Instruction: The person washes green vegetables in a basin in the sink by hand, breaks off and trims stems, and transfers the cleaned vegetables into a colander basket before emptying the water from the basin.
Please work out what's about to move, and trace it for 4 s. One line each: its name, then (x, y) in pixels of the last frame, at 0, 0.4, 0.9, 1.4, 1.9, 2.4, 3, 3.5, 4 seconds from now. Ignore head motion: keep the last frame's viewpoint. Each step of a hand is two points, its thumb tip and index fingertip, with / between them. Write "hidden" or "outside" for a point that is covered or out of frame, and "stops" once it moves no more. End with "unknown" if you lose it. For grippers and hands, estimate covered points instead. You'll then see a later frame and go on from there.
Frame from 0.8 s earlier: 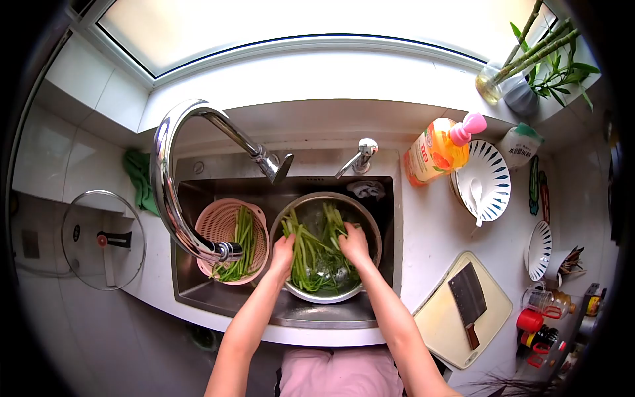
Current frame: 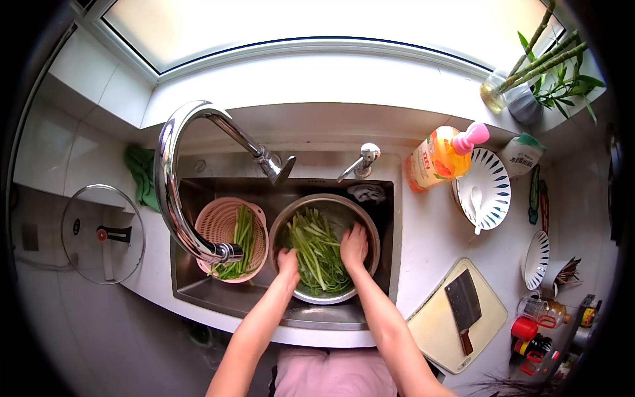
bunch of green vegetable stalks: (317, 252) (312, 244) (320, 250) (337, 269) (264, 258) (227, 238) (237, 238) (227, 239) (244, 243)
pink plastic colander basket: (231, 240) (231, 240) (231, 240) (231, 240) (231, 240) (231, 240) (242, 236) (233, 239) (248, 239)
left hand: (295, 248)/(290, 242) (318, 239)/(307, 232) (334, 271)/(312, 255) (339, 294)/(309, 271) (254, 280)/(241, 256) (221, 245)/(212, 229) (217, 262)/(219, 258) (200, 268)/(202, 258) (215, 272)/(217, 261)
right hand: (345, 232)/(350, 223) (323, 234)/(318, 233) (344, 251)/(325, 243) (353, 261)/(324, 249) (283, 260)/(263, 247) (240, 247)/(249, 235) (243, 260)/(241, 259) (225, 281)/(223, 263) (353, 282)/(369, 269)

